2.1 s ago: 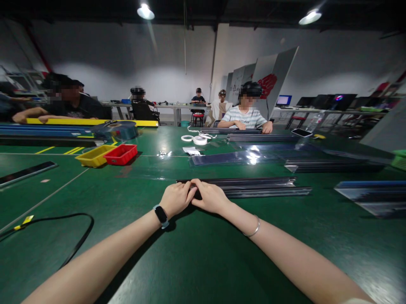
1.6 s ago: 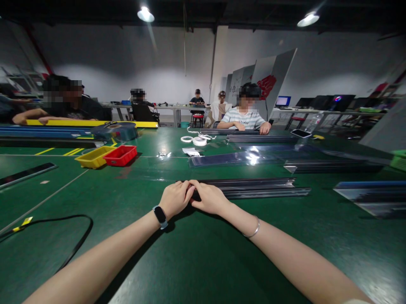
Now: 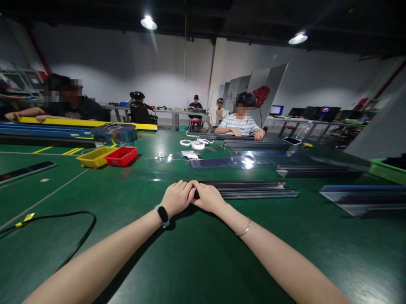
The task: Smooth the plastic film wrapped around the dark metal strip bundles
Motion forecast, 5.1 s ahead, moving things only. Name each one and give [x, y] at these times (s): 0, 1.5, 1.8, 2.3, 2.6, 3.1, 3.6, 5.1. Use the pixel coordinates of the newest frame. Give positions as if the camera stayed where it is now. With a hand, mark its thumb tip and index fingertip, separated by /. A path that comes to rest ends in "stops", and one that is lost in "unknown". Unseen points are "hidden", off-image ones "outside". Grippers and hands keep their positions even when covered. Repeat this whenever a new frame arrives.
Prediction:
left hand: [194, 190]/[192, 189] [191, 189]/[190, 189] [197, 194]/[193, 191] [195, 192]/[194, 191] [195, 191]/[193, 191] [196, 192]/[191, 192] [197, 194]/[191, 192] [194, 191]/[186, 194]
right hand: [191, 197]/[191, 184] [189, 197]/[197, 192] [192, 197]/[197, 191] [189, 198]/[195, 191] [190, 197]/[199, 190] [193, 197]/[198, 192] stops

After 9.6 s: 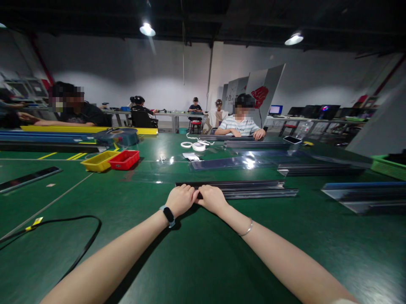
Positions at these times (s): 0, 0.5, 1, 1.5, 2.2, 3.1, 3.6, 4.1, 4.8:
right hand: [196, 198]/[201, 195] [195, 198]/[199, 193] [196, 197]/[201, 194] [196, 198]/[201, 194] [196, 197]/[200, 195] [195, 197]/[198, 190] [195, 198]/[198, 190] [194, 199]/[196, 188] [196, 197]/[199, 191]

